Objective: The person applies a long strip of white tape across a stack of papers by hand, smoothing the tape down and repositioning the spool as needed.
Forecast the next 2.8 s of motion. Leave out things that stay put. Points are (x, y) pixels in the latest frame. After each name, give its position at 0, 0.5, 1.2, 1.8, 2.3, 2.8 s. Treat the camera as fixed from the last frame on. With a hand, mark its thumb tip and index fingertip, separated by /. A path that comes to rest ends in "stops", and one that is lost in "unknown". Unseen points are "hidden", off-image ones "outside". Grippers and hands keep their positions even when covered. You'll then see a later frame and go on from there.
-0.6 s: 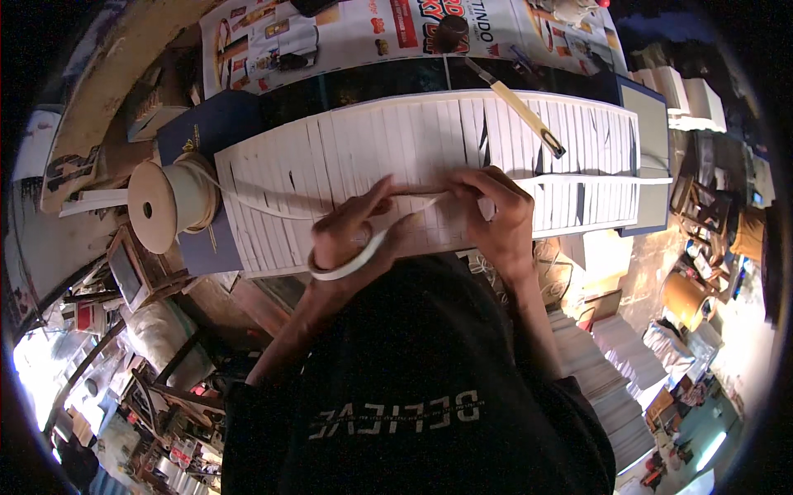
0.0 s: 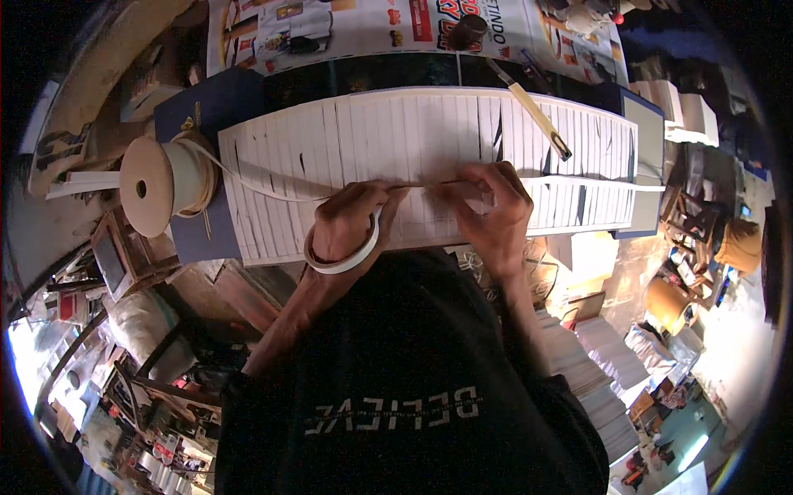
long white tape strip: (421, 186) (395, 188) (379, 188) (361, 191) (442, 183) (456, 183)
thin white tape roll: (343, 244) (320, 252) (307, 250) (285, 260) (339, 235) (358, 225)
left hand: (397, 195)/(391, 191) (369, 215)/(370, 195) (354, 202)/(351, 198) (342, 219)/(342, 205) (412, 202)/(405, 191) (420, 186)/(406, 186)
right hand: (450, 192)/(461, 173) (433, 186)/(430, 172) (411, 189)/(425, 175) (387, 211)/(376, 181) (486, 188)/(488, 184) (497, 189)/(499, 186)

